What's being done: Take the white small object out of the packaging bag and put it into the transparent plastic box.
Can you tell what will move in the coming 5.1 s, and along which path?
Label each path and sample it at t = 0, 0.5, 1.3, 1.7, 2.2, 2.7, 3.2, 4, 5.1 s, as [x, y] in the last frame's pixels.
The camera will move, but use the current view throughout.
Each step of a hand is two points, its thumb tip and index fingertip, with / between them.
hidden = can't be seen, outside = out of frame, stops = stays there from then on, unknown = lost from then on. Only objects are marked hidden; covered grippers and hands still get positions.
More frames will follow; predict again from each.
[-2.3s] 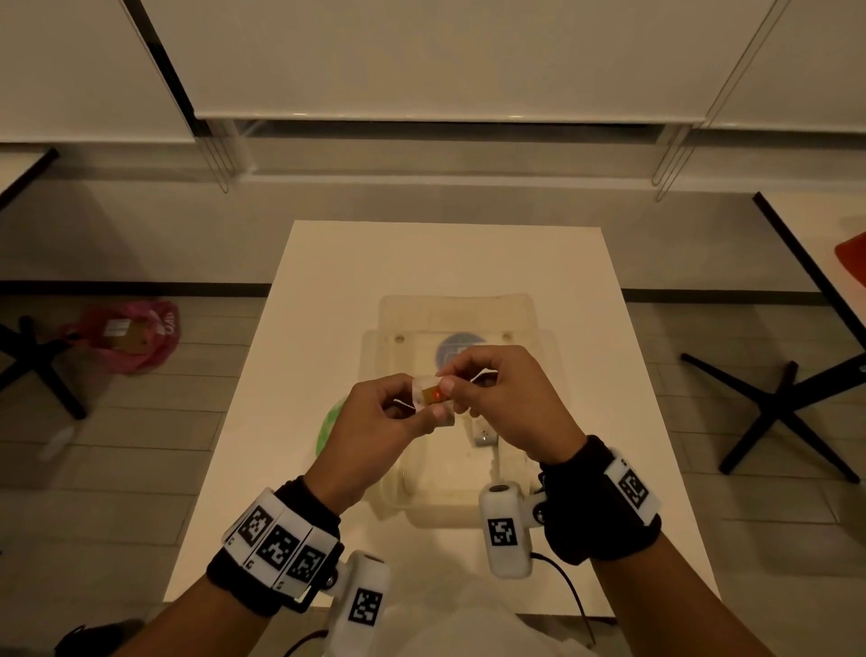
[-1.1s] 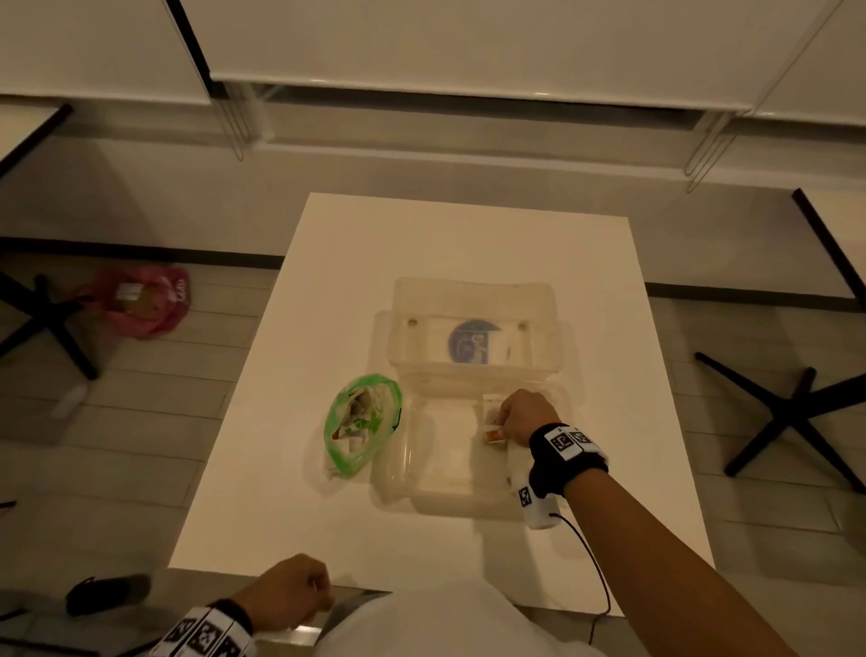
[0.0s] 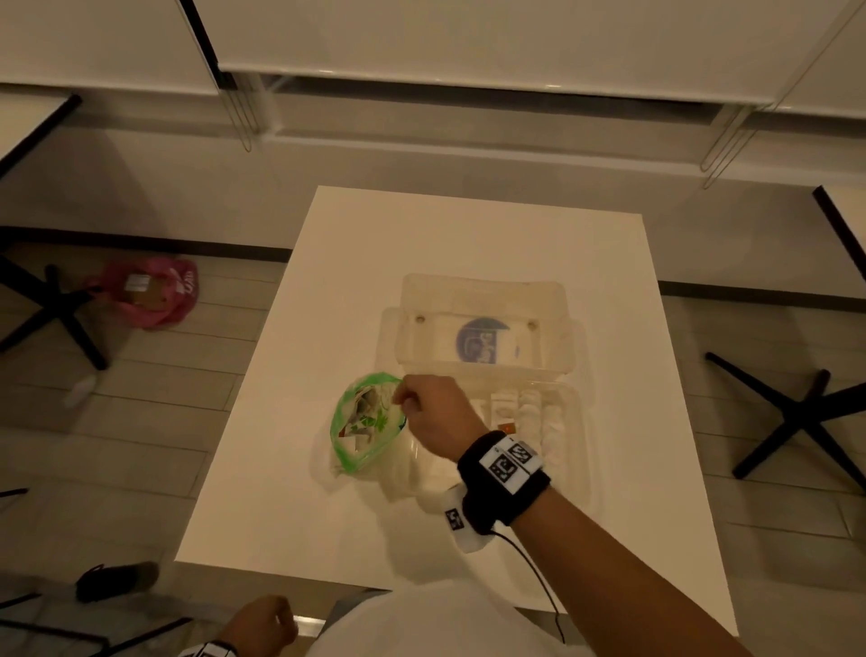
white tea bag with orange tag: hidden hidden [372, 415] [406, 416] [430, 440] [445, 432] [442, 412] [445, 405] [456, 399]

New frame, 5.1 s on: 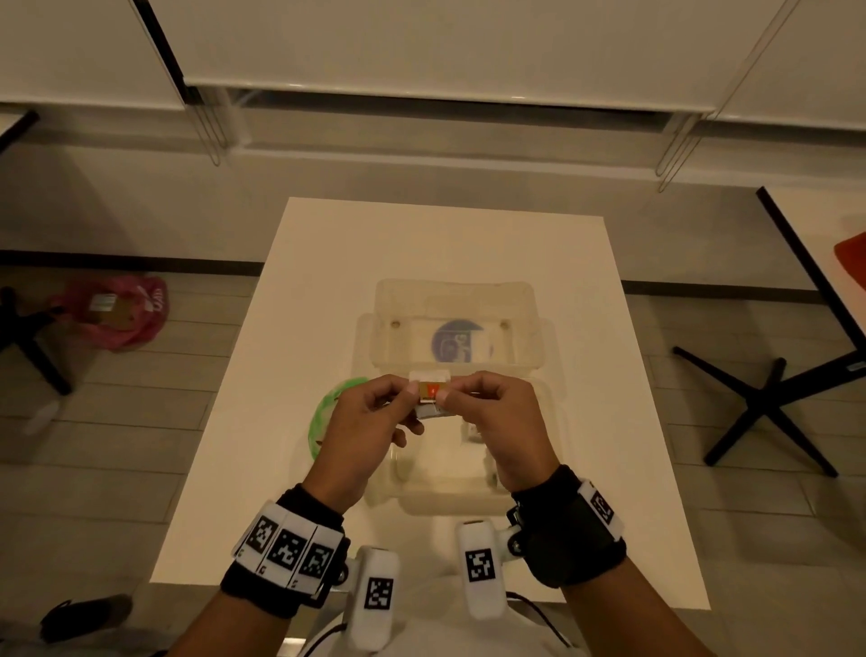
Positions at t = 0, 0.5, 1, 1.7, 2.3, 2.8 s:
white tea bag with orange tag: [430, 394] [423, 394] [433, 386] [438, 392] [435, 393] [462, 400]
left hand: [410, 385]/[426, 396] [414, 371]/[423, 379] [420, 365]/[426, 372] [426, 387]/[424, 392] [426, 381]/[427, 379] [419, 433]/[417, 434]
right hand: [444, 395]/[447, 395] [425, 413]/[440, 403] [431, 400]/[429, 391] [449, 375]/[450, 378] [453, 374]/[453, 372] [470, 392]/[474, 392]

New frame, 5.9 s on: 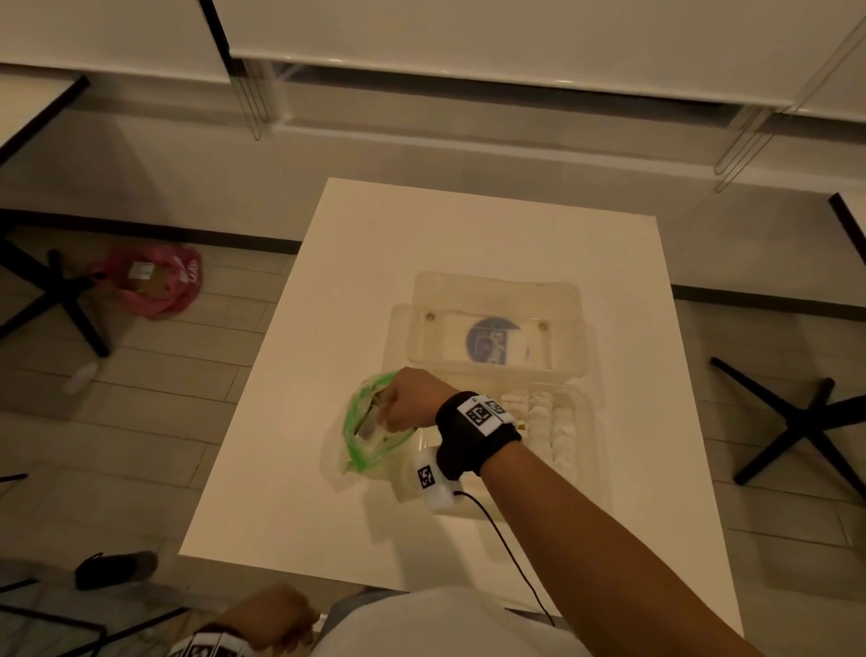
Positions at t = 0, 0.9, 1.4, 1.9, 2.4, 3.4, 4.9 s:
small white tea bag: [369, 420] [408, 412] [432, 407] [437, 402] [458, 388] [455, 382] [469, 382]
left hand: [321, 611]/[306, 646] [391, 402]/[396, 406] [416, 396]/[420, 399] [429, 372]/[432, 380] [436, 391]/[440, 380] [437, 375]/[434, 378] [455, 375]/[453, 378]
right hand: [392, 422]/[389, 423] [438, 398]/[428, 399] [449, 398]/[449, 399] [460, 395]/[462, 396] [470, 389]/[472, 392] [492, 391]/[489, 385] [482, 379]/[479, 382]

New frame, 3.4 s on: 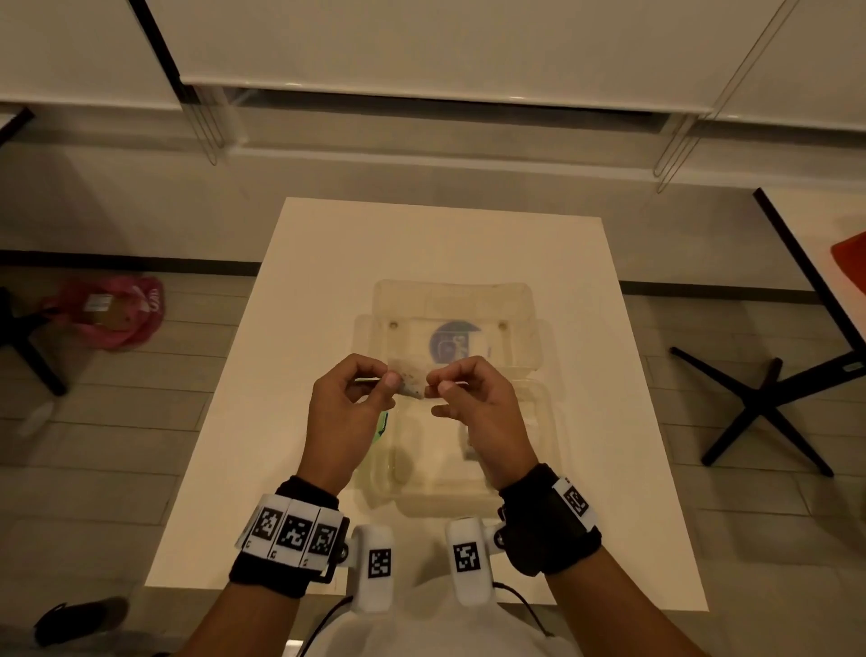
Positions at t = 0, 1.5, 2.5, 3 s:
small white tea bag: [410, 381] [422, 379] [403, 401] [430, 383]
left hand: [392, 375]/[389, 378] [408, 373]/[407, 376] [418, 381]/[445, 383] [413, 377]/[417, 377]
right hand: [445, 386]/[442, 381] [435, 375]/[432, 379] [423, 369]/[421, 373] [437, 374]/[439, 373]

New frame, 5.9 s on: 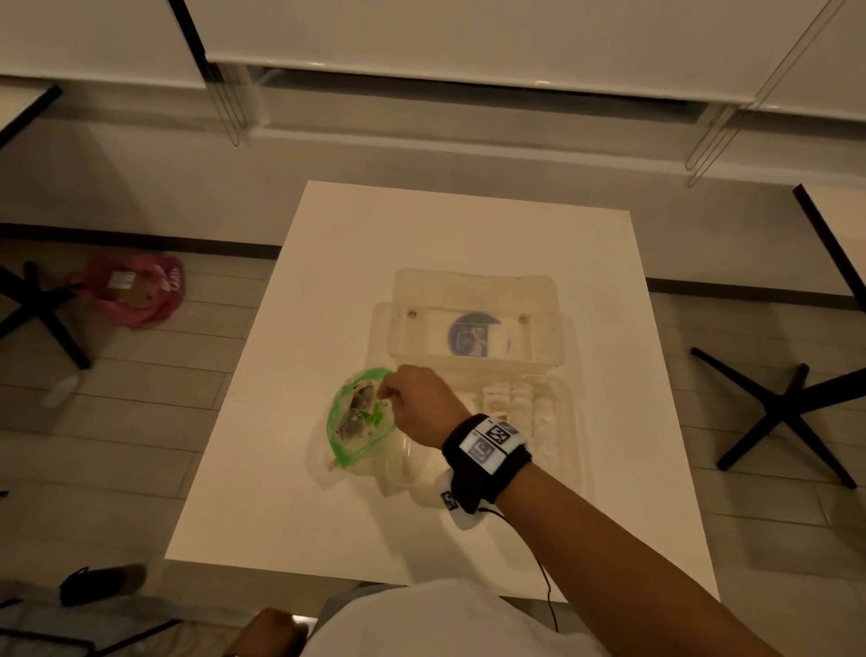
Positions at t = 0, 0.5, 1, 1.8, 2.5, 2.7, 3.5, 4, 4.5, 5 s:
small white tea bag: hidden hidden hidden [407, 405] [426, 400] [424, 397] [427, 400] [436, 414] [452, 399] [455, 393]

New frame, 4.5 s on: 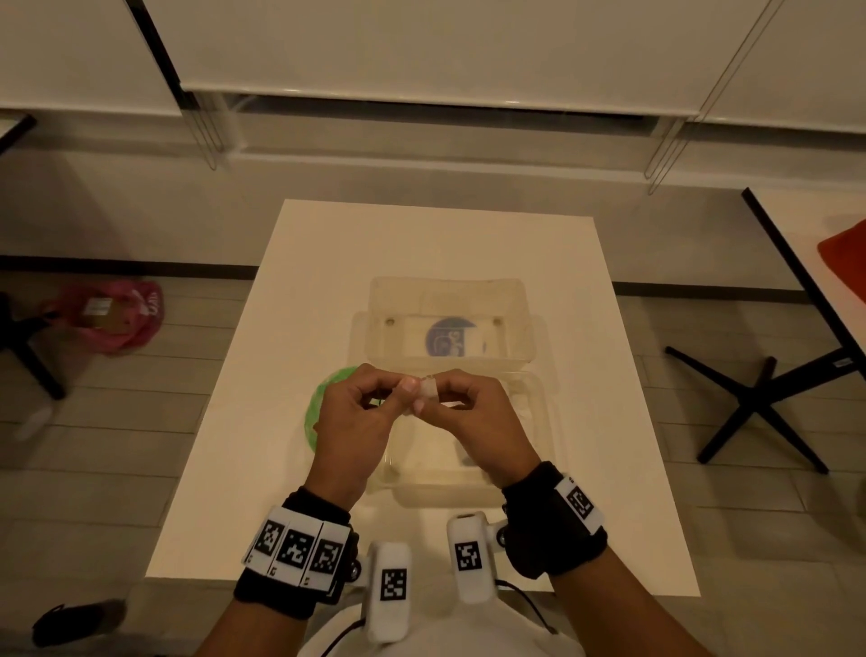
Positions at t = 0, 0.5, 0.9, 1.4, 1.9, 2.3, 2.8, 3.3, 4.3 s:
small white tea bag: [424, 390] [426, 384] [426, 385] [440, 384] [442, 420] [434, 401] [441, 397] [441, 396] [475, 462]
left hand: [409, 381]/[415, 383] [415, 389]/[406, 380] [418, 394]/[389, 349] [400, 385]/[408, 350] [428, 382]/[437, 392] [422, 372]/[423, 378] [430, 391]/[426, 398] [440, 394]/[438, 398] [291, 627]/outside
right hand: [412, 401]/[414, 397] [436, 381]/[436, 382] [437, 379]/[438, 386] [455, 370]/[445, 385] [437, 400]/[420, 414] [443, 380]/[443, 391] [448, 377]/[447, 377] [452, 380]/[447, 377] [485, 445]/[478, 447]

